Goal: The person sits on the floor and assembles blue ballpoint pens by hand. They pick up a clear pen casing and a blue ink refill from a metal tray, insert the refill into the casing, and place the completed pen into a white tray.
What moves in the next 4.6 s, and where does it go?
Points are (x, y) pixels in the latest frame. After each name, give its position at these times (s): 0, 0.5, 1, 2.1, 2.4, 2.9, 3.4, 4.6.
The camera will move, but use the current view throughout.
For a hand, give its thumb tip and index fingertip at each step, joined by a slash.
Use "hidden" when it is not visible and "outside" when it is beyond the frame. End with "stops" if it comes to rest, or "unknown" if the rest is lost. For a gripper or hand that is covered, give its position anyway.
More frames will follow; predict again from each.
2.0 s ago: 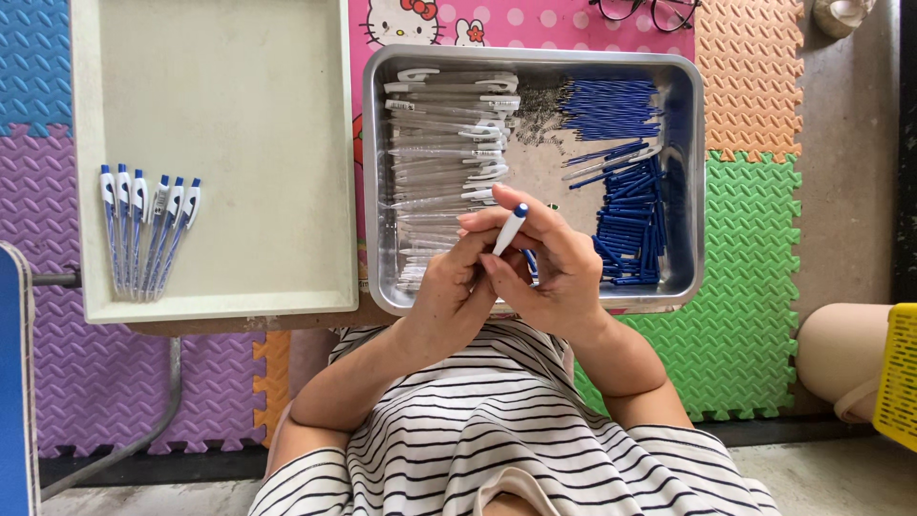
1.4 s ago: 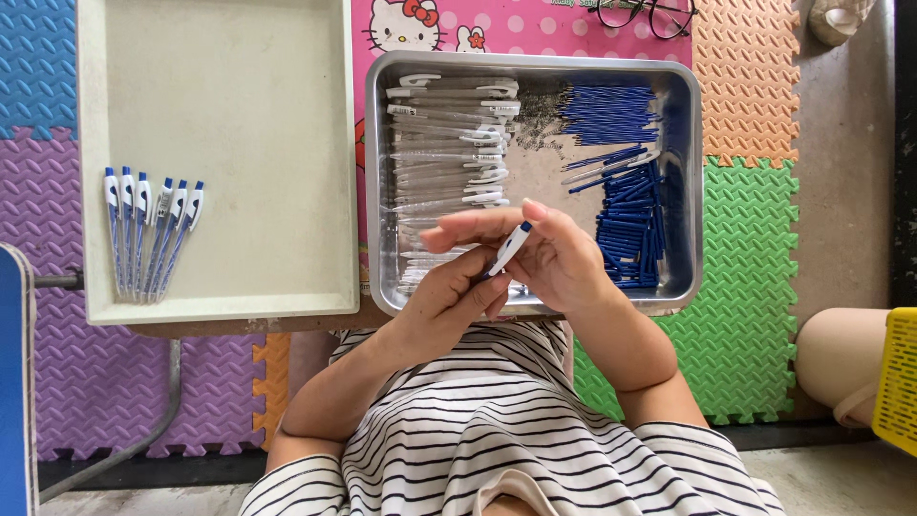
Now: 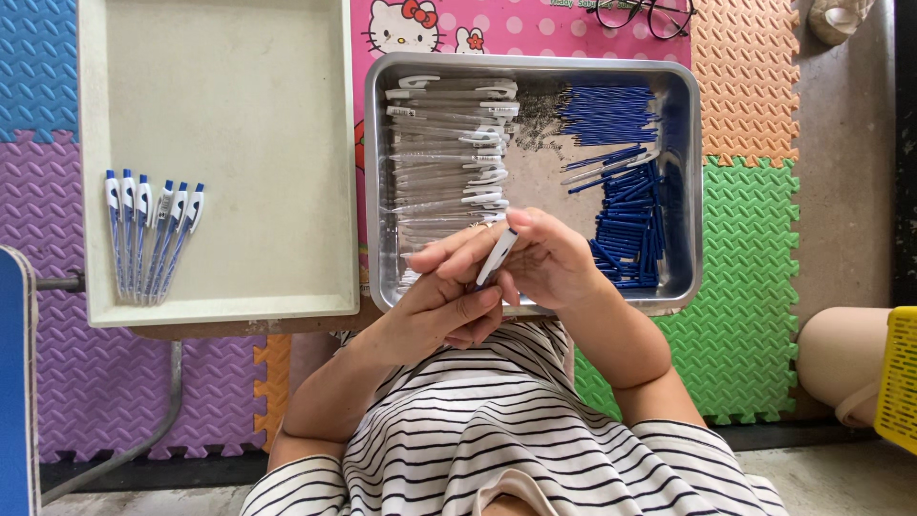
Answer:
assembled blue and white pen: (489, 267) (479, 238) (484, 257) (471, 238) (261, 194) (200, 219) (183, 226) (197, 233)
left hand: (491, 297)/(514, 299) (482, 261)/(501, 273) (489, 277)/(511, 282) (487, 254)/(492, 261) (264, 206)/(261, 168) (214, 216)/(187, 194) (188, 237)/(170, 212) (566, 139)/(566, 138)
right hand: (520, 201)/(454, 249) (465, 242)/(425, 226) (540, 170)/(426, 170) (454, 259)/(446, 180) (572, 239)/(558, 182) (632, 240)/(622, 200) (642, 242)/(633, 210) (611, 152)/(605, 146)

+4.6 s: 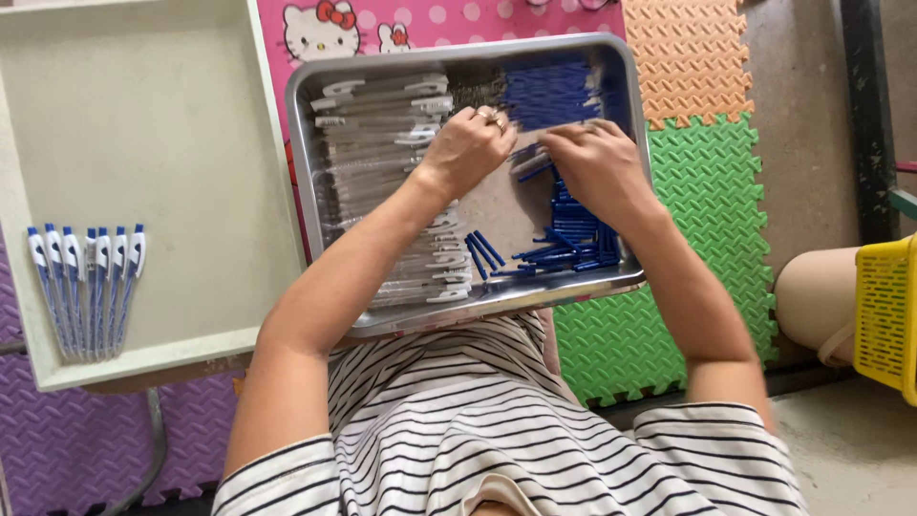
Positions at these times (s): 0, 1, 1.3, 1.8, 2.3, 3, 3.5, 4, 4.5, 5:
thin blue ink refill: hidden (604, 158) (612, 167) (622, 134) (544, 187) (503, 227) (486, 241) (473, 253) (511, 262) (590, 232)
left hand: (505, 135)/(506, 133) (509, 122)/(513, 120) (501, 122)/(504, 116) (485, 175)/(484, 156) (459, 222)/(459, 211) (452, 239)/(453, 235) (437, 254)/(434, 249) (417, 275)/(411, 269) (456, 292)/(457, 295) (414, 181)/(419, 185)
right hand: (548, 145)/(541, 139) (605, 150)/(588, 141) (594, 159)/(583, 150) (600, 142)/(597, 121) (526, 194)/(528, 178) unknown

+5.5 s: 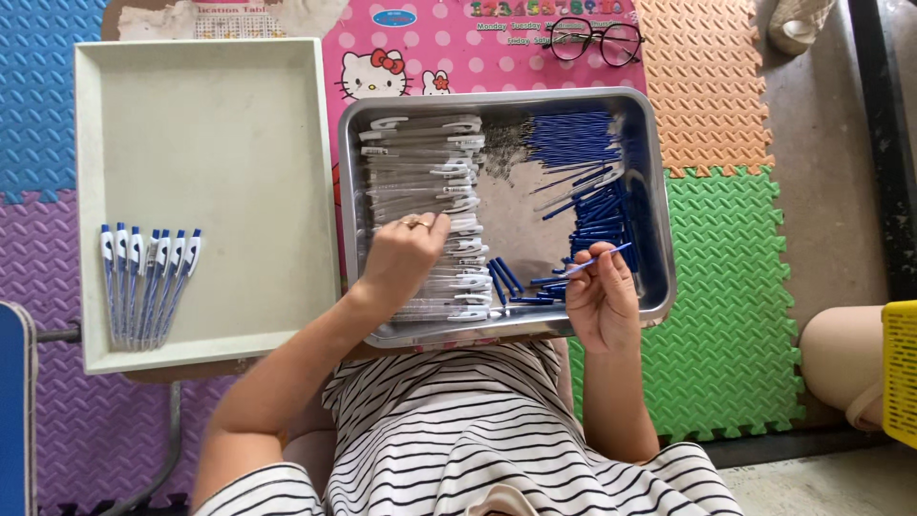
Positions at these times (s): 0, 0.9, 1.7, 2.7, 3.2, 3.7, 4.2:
clear pen casing with white clip: (434, 234) (467, 276) (412, 272) (441, 300) (460, 316) (457, 303) (456, 281)
thin blue ink refill: (595, 259) (543, 256) hidden hidden hidden hidden hidden
blue pen plunger: hidden hidden hidden (558, 255) (536, 269) (505, 267) (494, 244)
left hand: (436, 228)/(442, 227) (452, 282)/(466, 274) (412, 283)/(407, 269) (440, 308)/(439, 288) (457, 325)/(461, 304) (463, 312)/(464, 287) (462, 297)/(463, 270)
right hand: (608, 260)/(594, 249) (517, 260)/(535, 227) (529, 284)/(528, 257) (585, 253)/(580, 234) (553, 269)/(555, 249) (503, 275)/(516, 253) (491, 250)/(497, 234)

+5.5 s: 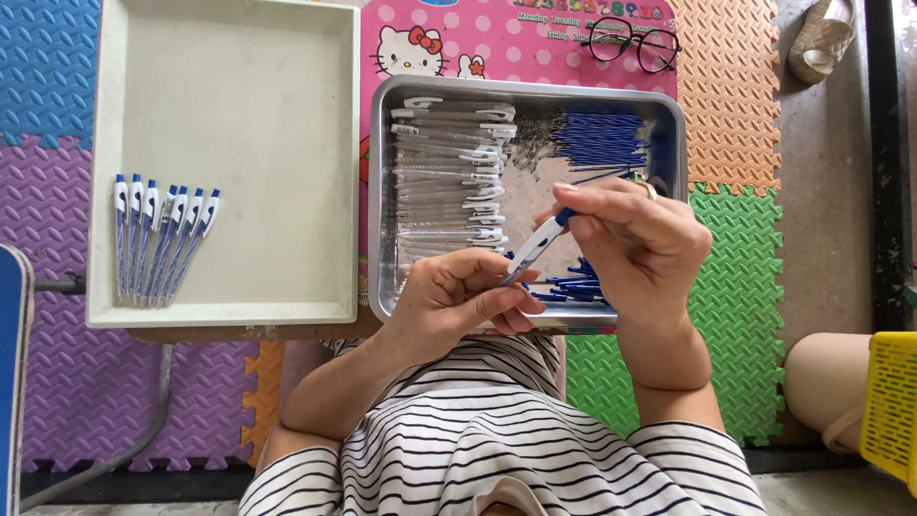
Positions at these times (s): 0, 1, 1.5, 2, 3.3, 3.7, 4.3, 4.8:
clear pen casing with white clip: (517, 268) (521, 274) (520, 273) (523, 278) (495, 249) (496, 246) (495, 259) (497, 259)
blue pen plunger: (560, 219) (568, 219) (568, 212) (564, 232) (522, 204) (520, 204) (521, 212) (522, 218)
left hand: (518, 299)/(532, 280) (527, 302)/(541, 282) (527, 302)/(541, 283) (532, 305)/(541, 284) (501, 266)/(504, 250) (490, 260)/(493, 247) (497, 269)/(498, 251) (487, 268)/(488, 259)
right hand: (572, 220)/(561, 201) (586, 218)/(566, 200) (578, 212)/(581, 199) (567, 258)/(559, 220) (495, 239)/(435, 207) (454, 247)/(431, 207) (511, 192)/(442, 243) (455, 252)/(442, 230)

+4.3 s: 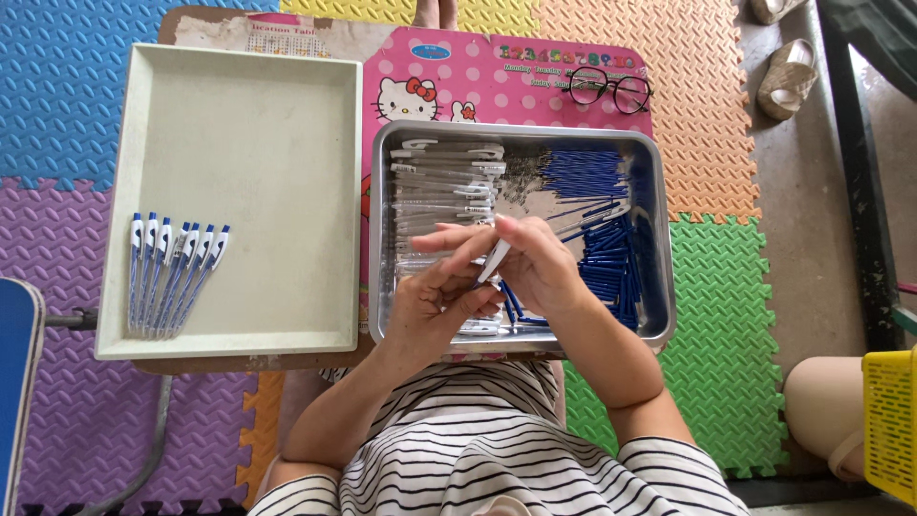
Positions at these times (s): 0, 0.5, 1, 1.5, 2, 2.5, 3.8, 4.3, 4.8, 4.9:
clear pen casing with white clip: (484, 274) (486, 271) (334, 224) (229, 261) (217, 267) (228, 271) stops
blue pen plunger: (506, 234) (507, 237) (340, 179) (253, 220) (237, 224) (251, 225) stops
thin blue ink refill: hidden hidden hidden hidden hidden hidden (675, 256) (585, 305) (559, 296) (536, 285)
left hand: (491, 293)/(491, 276) (482, 292)/(482, 284) (338, 233)/(344, 223) (240, 272)/(228, 251) (217, 281)/(202, 273) (498, 220)/(502, 226) (531, 191)/(529, 183) (481, 302)/(469, 294) (496, 308)/(486, 296) (499, 301)/(491, 287)
right hand: (500, 221)/(439, 268) (452, 276)/(439, 257) (544, 270)/(509, 232) (589, 276)/(573, 254) (601, 278)/(589, 255) (624, 276)/(613, 252) (663, 246)/(663, 218) (585, 309)/(585, 303) (543, 304)/(536, 299) (533, 290)/(526, 286)

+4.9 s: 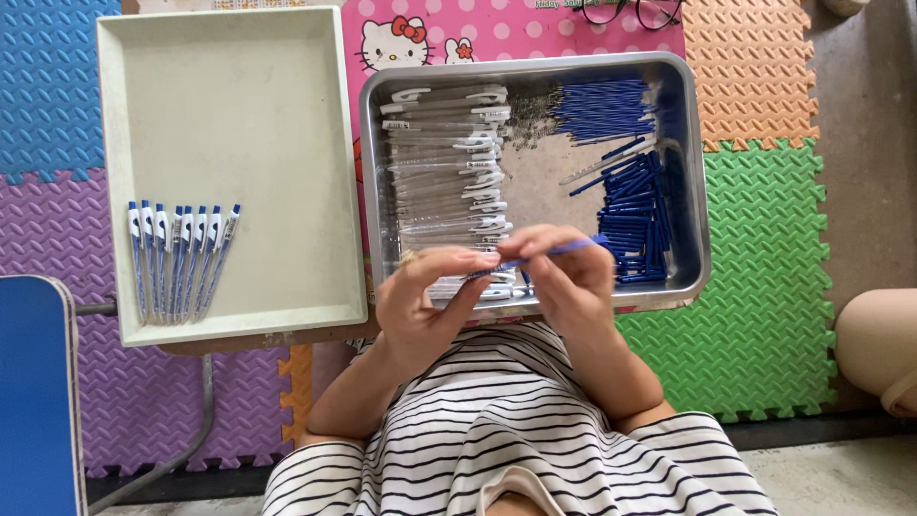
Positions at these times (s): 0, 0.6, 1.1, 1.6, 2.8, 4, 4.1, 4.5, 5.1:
thin blue ink refill: (536, 255) (728, 219) (655, 241) (582, 256) hidden hidden hidden hidden hidden
clear pen casing with white clip: hidden (457, 260) (450, 246) (458, 258) (478, 359) (398, 275) (408, 279) (422, 282) (456, 292)
blue pen plunger: hidden hidden hidden hidden hidden hidden (524, 249) (521, 249) (515, 278)
left hand: (495, 276)/(483, 263) (454, 256)/(469, 256) (464, 252)/(471, 245) (461, 258)/(477, 255) (486, 371)/(494, 349) (405, 292)/(402, 265) (411, 294)/(407, 265) (425, 293)/(425, 265) (496, 299)/(488, 275)
right hand: (533, 260)/(526, 255) (737, 229)/(732, 212) (664, 245)/(659, 235) (568, 259)/(569, 253) (489, 285)/(446, 280) (536, 256)/(531, 233) (528, 261)/(522, 231) (531, 261)/(523, 235) (515, 289)/(510, 274)

